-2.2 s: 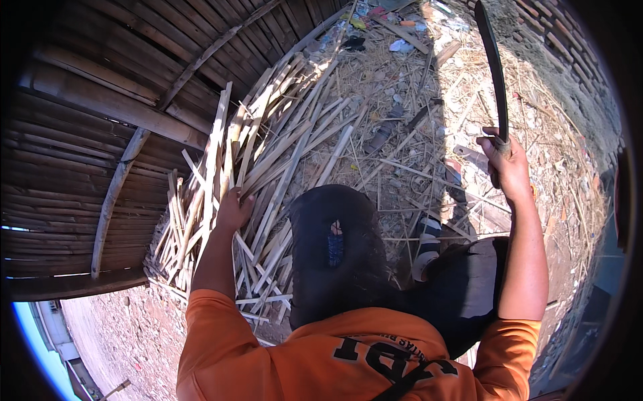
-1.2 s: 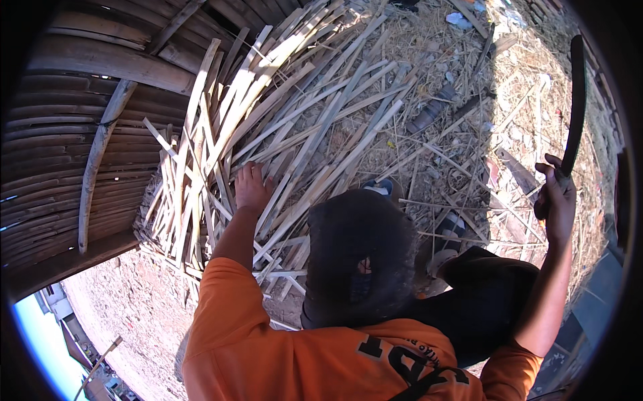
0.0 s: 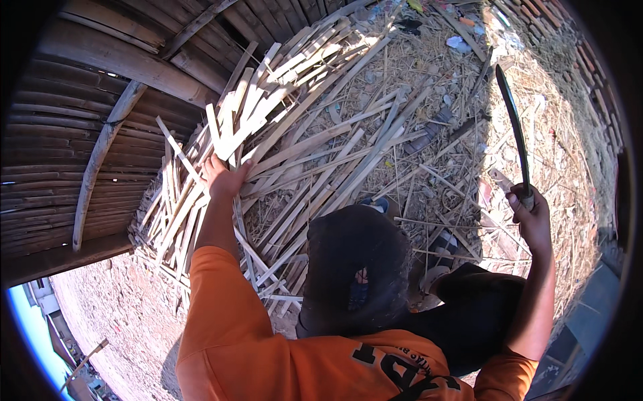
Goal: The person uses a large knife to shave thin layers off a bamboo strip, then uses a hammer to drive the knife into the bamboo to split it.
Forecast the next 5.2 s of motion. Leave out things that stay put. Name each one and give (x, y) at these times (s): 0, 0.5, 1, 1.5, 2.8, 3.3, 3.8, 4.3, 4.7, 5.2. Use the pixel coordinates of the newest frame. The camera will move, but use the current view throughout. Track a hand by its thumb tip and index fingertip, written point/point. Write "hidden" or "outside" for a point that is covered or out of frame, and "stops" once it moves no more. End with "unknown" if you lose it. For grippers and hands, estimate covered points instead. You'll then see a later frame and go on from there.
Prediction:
large knife with wooden handle: (519, 140) (512, 141) (511, 137) (528, 135) (569, 141) (566, 149) (575, 148) (602, 173) (618, 219) (607, 191)
short wide bamboo strip: hidden hidden (260, 136) (264, 125) (348, 77) (358, 31) outside (519, 53) (557, 196) (573, 188)
long pale bamboo strip: (306, 102) (304, 115) (326, 105) (318, 72) (338, 31) (357, 34) (444, 165) (444, 165) (444, 165) (453, 152)
narrow pale bamboo strip: (204, 186) (209, 192) (212, 194) (214, 175) hidden (268, 128) stops
left hand: (250, 164)/(212, 155) (248, 189)/(233, 165) (262, 176)/(250, 158) (269, 141)/(255, 133) (341, 85)/(350, 83) (364, 57)/(366, 51) (393, 31)/(386, 14) (488, 99)/(458, 112) (492, 204)/(470, 204) (424, 164)/(426, 141)
right hand: (510, 196)/(512, 191) (506, 199)/(509, 196) (505, 194)/(508, 191) (516, 198)/(518, 194) (546, 189)/(544, 191) (546, 192)/(546, 192) (552, 199)/(553, 193) (576, 197)/(571, 195) (587, 209)/(589, 212) (573, 186)/(576, 191)

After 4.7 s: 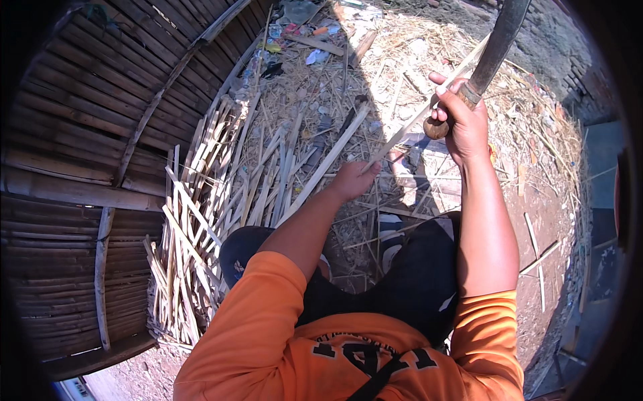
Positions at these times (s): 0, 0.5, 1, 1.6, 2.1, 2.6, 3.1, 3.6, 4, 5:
large knife with wooden handle: (492, 55) (453, 50) (425, 50) (342, 38) (330, 56) (329, 70) (328, 73) (327, 71) (324, 73) (283, 93)
short wide bamboo strip: (422, 110) (412, 91) (385, 78) (317, 93) (318, 101) (320, 102) (322, 101) (319, 101) (320, 101) (299, 109)
long pale bamboo strip: (328, 162) (336, 149) (246, 117) (218, 159) stops
left hand: (380, 166)/(368, 179) (326, 172)/(318, 154) (258, 151)/(241, 134) (327, 117)/(324, 113) (327, 118)/(326, 115) (329, 120)/(328, 116) (330, 121)/(329, 117) (329, 121)/(327, 117) (330, 123)/(327, 118) (283, 156)/(261, 132)
right hand: (441, 89)/(449, 89) (409, 88)/(419, 88) (377, 82)/(385, 87) (326, 92)/(340, 84) (340, 116)/(359, 80) (333, 122)/(360, 82) (331, 124)/(358, 85) (330, 120)/(357, 86) (327, 124)/(356, 85) (317, 100)/(328, 92)

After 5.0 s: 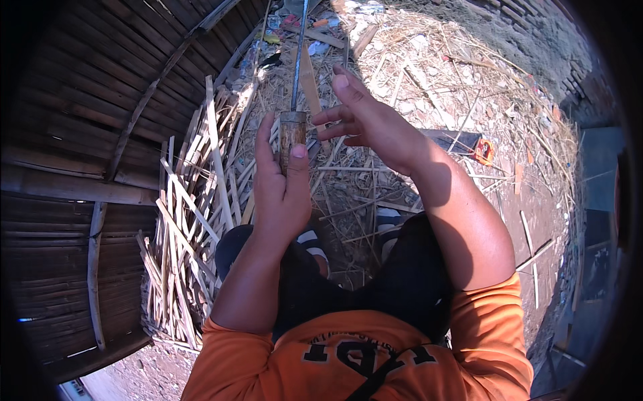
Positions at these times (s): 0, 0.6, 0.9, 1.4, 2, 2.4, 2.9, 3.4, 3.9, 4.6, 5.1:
large knife with wooden handle: (296, 80) (290, 74) (285, 77) (290, 72) (265, 76) (274, 74) (269, 79) (262, 78) (288, 77) (292, 79) (292, 81)
dark-handled hammer: (351, 114) (351, 114) (355, 111) (370, 87) (350, 52) (356, 44) (396, 2) (420, 5) (387, 26) (378, 29) (406, 11)
short wide bamboo strip: (312, 98) (303, 74) (299, 80) (299, 90) (280, 86) (288, 100) (289, 106) (294, 106) (309, 105) stops
left hand: (294, 146)/(270, 120) (273, 152)/(259, 133) (265, 165)/(255, 142) (274, 159)/(266, 131) (255, 151)/(253, 129) (257, 152)/(254, 129) (256, 151)/(251, 129) (251, 149)/(243, 127) (265, 153)/(259, 127) (272, 155)/(265, 127) (277, 154)/(268, 126)
right hand: (333, 89)/(340, 82) (338, 130)/(343, 122) (342, 133)/(346, 125) (360, 99)/(361, 107) (296, 98)/(317, 92) (307, 85)/(328, 88) (407, 58)/(383, 82) (439, 97)/(391, 102) (417, 72)/(416, 72) (409, 74)/(418, 65) (417, 65)/(427, 56)

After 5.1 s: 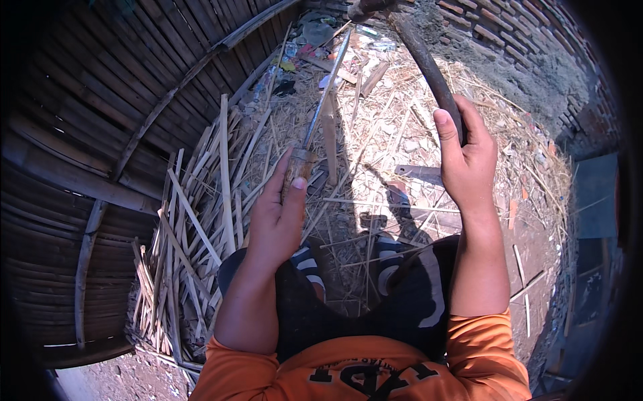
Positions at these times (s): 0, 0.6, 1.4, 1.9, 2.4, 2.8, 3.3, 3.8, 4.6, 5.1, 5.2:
large knife with wooden handle: (316, 115) (318, 113) (318, 122) (318, 118) (327, 121) (324, 121) (333, 119) (330, 122) (316, 115) (331, 116) (323, 114)
dark-handled hammer: (424, 60) (413, 60) (387, 76) (407, 63) (395, 67) (383, 75) (404, 58) (380, 80) (397, 64) (407, 61) (394, 80)
left hand: (298, 182)/(289, 154) (302, 181)/(292, 152) (312, 185)/(311, 186) (319, 186)/(318, 185) (325, 190)/(321, 189) (322, 189)/(317, 186) (327, 189)/(322, 185) (325, 186)/(329, 190) (317, 180)/(320, 185) (323, 185)/(326, 187) (317, 182)/(321, 185)
right hand: (432, 112)/(439, 103) (433, 113)/(439, 100) (412, 120)/(420, 108) (425, 112)/(435, 98) (413, 117)/(424, 103) (410, 119)/(416, 106) (425, 112)/(432, 96) (404, 121)/(412, 107) (421, 116)/(428, 104) (428, 117)/(432, 100) (419, 120)/(423, 104)

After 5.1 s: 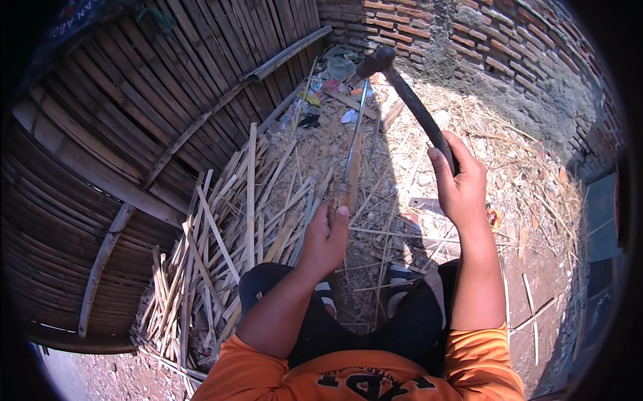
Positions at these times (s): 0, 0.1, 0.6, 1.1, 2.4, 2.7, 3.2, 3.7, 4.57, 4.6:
large knife with wooden handle: (352, 150) (345, 148) (341, 148) (359, 154) (347, 150) (357, 150) (348, 155) (346, 154) (345, 160) (344, 162)
dark-handled hammer: (414, 104) (404, 120) (404, 111) (411, 111) (435, 93) (405, 105) (396, 125) (415, 104) (396, 125) (386, 137)
right hand: (430, 152)/(435, 137) (424, 154)/(428, 140) (425, 156)/(434, 139) (423, 154)/(432, 139) (440, 142)/(448, 128) (422, 149)/(431, 133) (415, 159)/(422, 145) (427, 145)/(433, 135) (408, 160)/(416, 146) (401, 165)/(409, 151)

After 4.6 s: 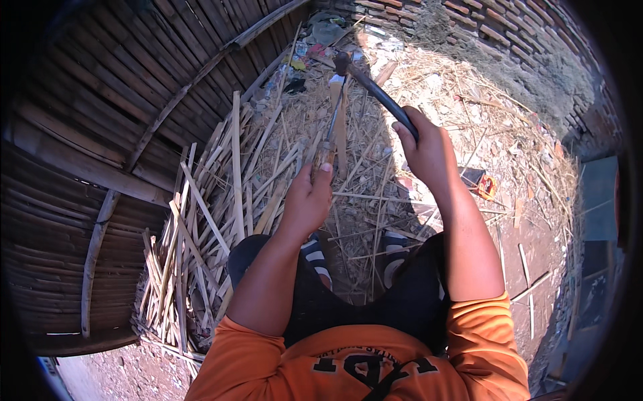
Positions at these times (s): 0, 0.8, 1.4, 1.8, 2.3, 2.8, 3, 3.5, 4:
large knife with wooden handle: (333, 122) (333, 126) (335, 131) (335, 131) (335, 134) (320, 136) (330, 134) stops
dark-handled hammer: (378, 94) (376, 97) (420, 60) (406, 66) (386, 92) (378, 128) (392, 85) (387, 87) (379, 119)
short wide bamboo strip: (341, 128) (340, 129) (340, 129) (339, 128) (340, 128) (327, 130) (334, 128) stops
right hand: (396, 124)/(404, 109) (394, 125)/(400, 113) (421, 101)/(427, 91) (412, 108)/(418, 98) (399, 123)/(404, 114) (394, 142)/(398, 136) (401, 114)/(406, 107) (397, 121)/(403, 110) (394, 138)/(399, 129)

